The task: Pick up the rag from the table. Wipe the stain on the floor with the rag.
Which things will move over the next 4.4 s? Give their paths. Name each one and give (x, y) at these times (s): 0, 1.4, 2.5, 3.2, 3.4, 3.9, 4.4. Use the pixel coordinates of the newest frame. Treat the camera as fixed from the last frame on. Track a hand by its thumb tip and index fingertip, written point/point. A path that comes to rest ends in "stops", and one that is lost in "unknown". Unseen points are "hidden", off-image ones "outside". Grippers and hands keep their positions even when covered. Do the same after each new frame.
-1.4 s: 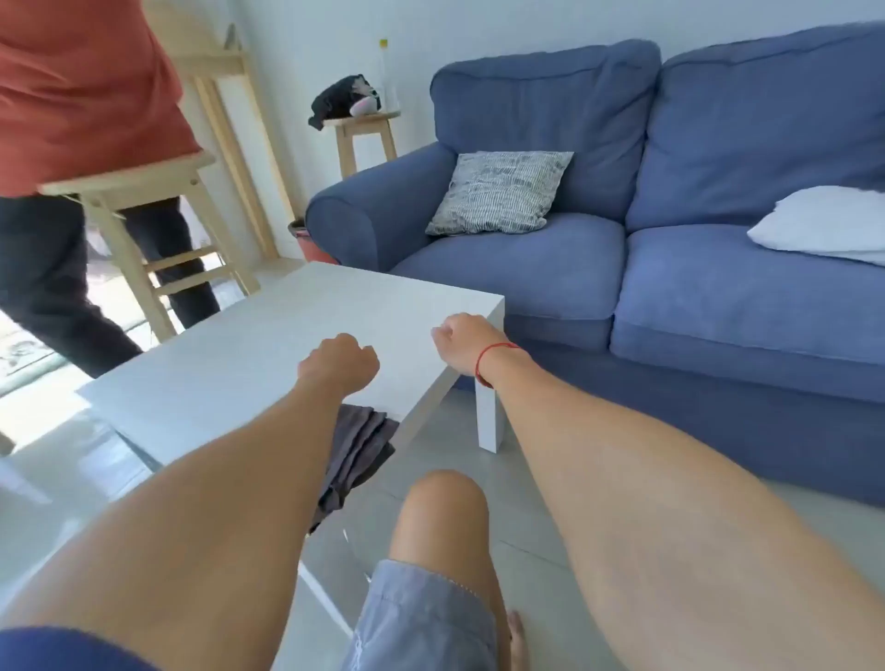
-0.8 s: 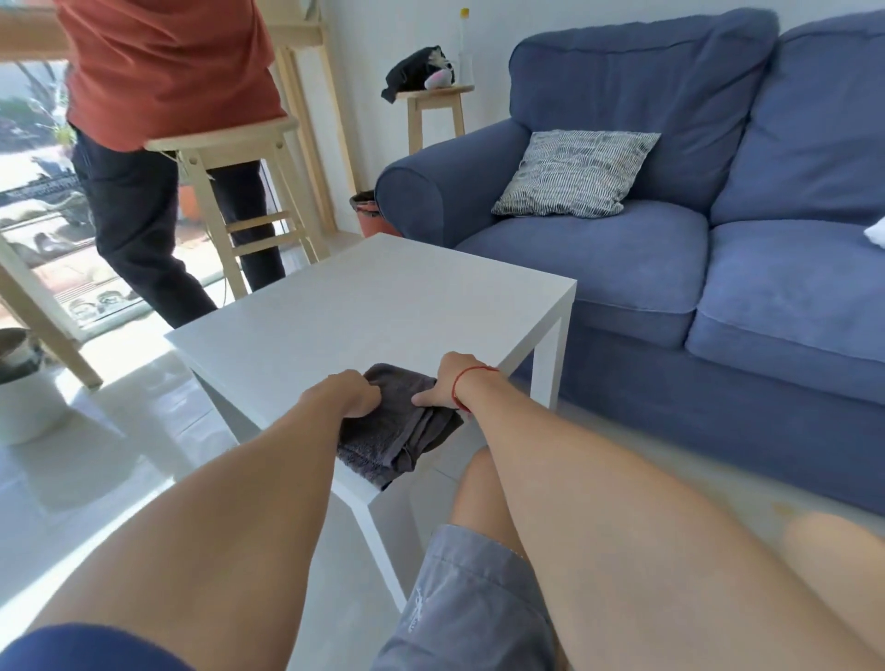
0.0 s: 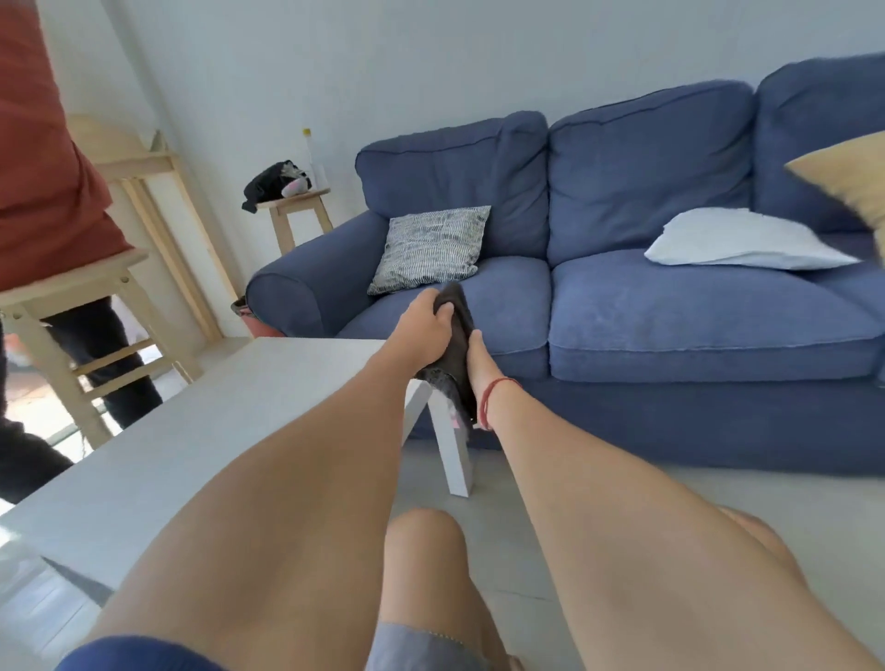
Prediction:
dark gray folded rag: (452, 353) (570, 531) (564, 501) (585, 512) (570, 491) (554, 514) (541, 485)
left hand: (447, 303)/(443, 312) (550, 515)/(543, 518) (506, 508)/(495, 492) (493, 508)/(483, 492) stops
right hand: (474, 329)/(445, 368) (586, 508)/(593, 511) (540, 493)/(551, 478) (567, 507)/(570, 492) (548, 486)/(555, 474) (541, 518)/(537, 504) (521, 485)/(525, 472)

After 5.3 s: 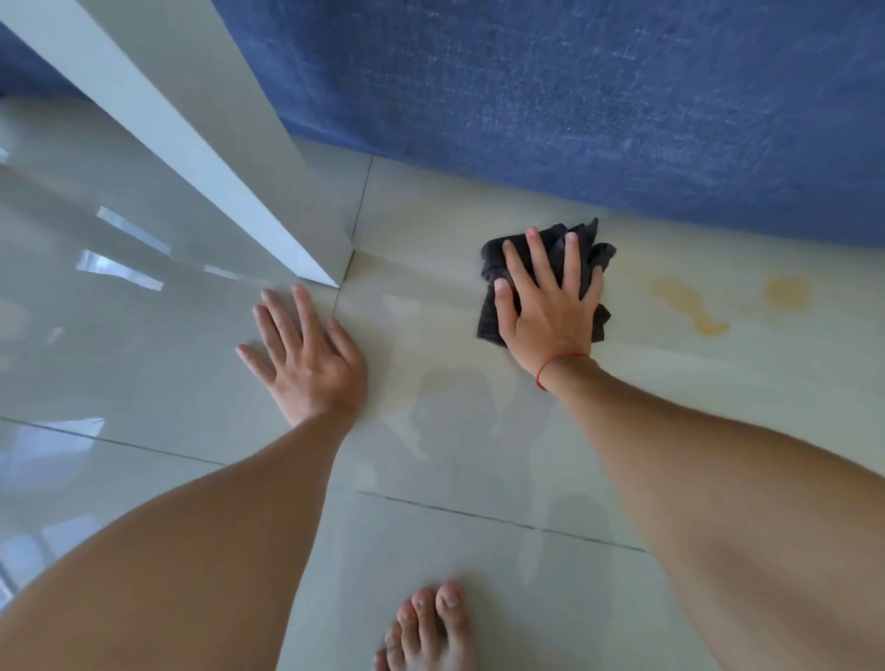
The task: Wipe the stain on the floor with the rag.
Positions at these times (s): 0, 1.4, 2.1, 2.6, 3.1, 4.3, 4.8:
dark gray folded rag: (543, 284) (458, 317) (433, 297) (599, 297) (581, 292) (702, 347) (684, 285)
left hand: (327, 325)/(291, 290) (325, 327)/(293, 289) (329, 325)/(296, 289) (461, 286)/(444, 242) (480, 279)/(467, 237) (580, 284)/(570, 237) (576, 289)/(567, 243)
right hand: (504, 285)/(511, 250) (429, 335)/(424, 303) (394, 316)/(394, 286) (565, 301)/(572, 265) (541, 303)/(542, 273) (667, 348)/(673, 312) (641, 272)/(652, 240)

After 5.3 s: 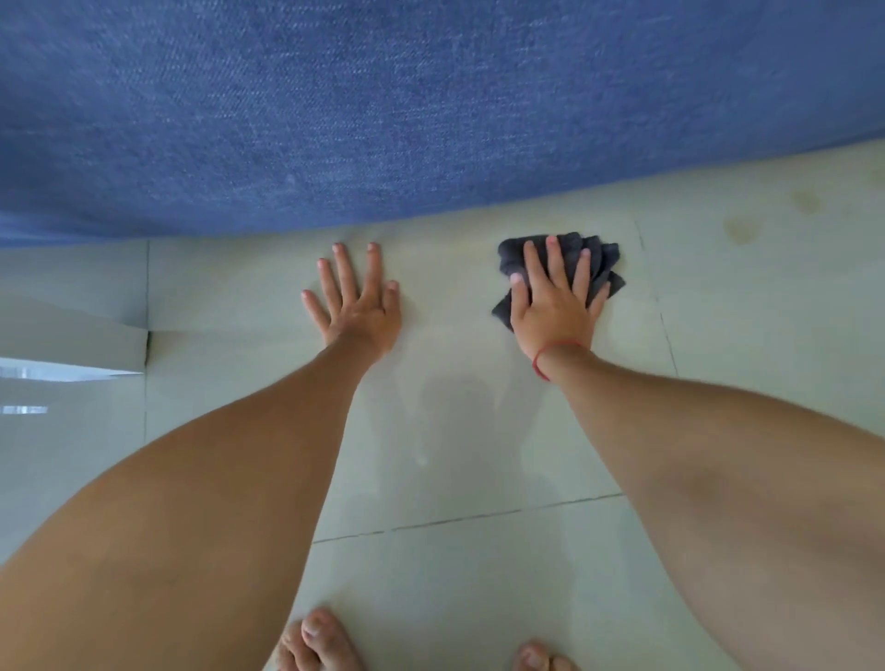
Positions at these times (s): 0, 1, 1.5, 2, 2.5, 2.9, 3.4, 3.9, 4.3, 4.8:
dark gray folded rag: (556, 282) (567, 268) (418, 289) (509, 271) (328, 322) (463, 315) (311, 322) (388, 334) (270, 350) (350, 369)
left hand: (389, 282)/(371, 243) (388, 282)/(372, 244) (294, 302)/(271, 269) (274, 317)/(250, 281) (238, 330)/(211, 299) (242, 373)/(214, 337) (228, 370)/(211, 334) (190, 411)/(150, 386) (185, 412)/(144, 386) (186, 388)/(164, 365)
right hand: (521, 277)/(531, 246) (528, 255)/(539, 226) (382, 308)/(377, 280) (469, 259)/(485, 231) (293, 351)/(288, 320) (428, 318)/(432, 283) (269, 341)/(268, 305) (355, 347)/(353, 312) (227, 375)/(226, 340) (326, 398)/(313, 365)

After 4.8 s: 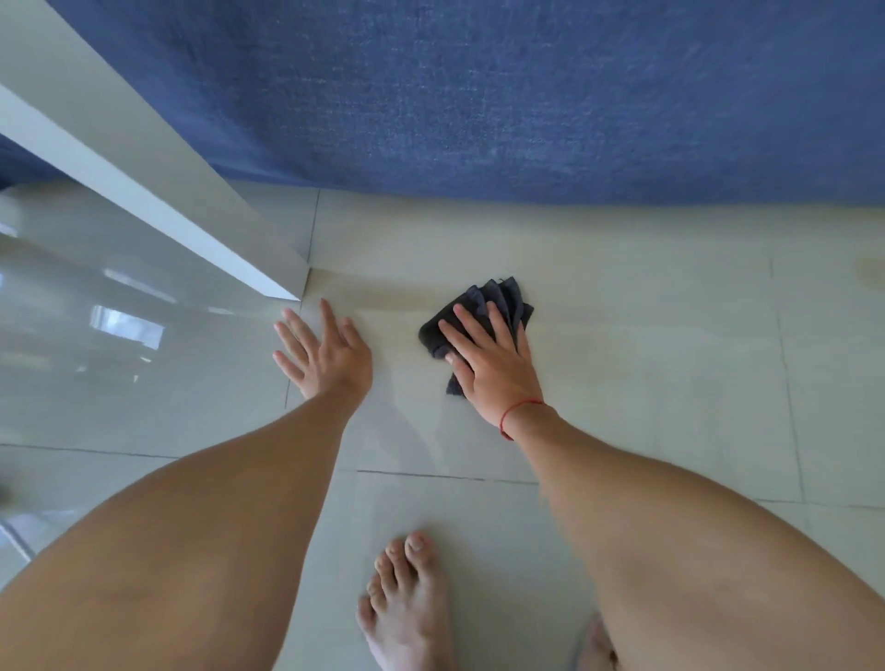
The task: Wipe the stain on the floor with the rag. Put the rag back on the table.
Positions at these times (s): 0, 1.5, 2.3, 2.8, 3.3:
dark gray folded rag: (477, 333) (524, 293) (524, 300) (519, 361) hidden
left hand: (342, 320)/(321, 298) (505, 279)/(474, 275) (494, 281)/(472, 286) (484, 330)/(455, 328) unknown
right hand: (453, 354)/(444, 324) (534, 270)/(551, 281) (547, 281)/(571, 286) (548, 350)/(554, 335) unknown

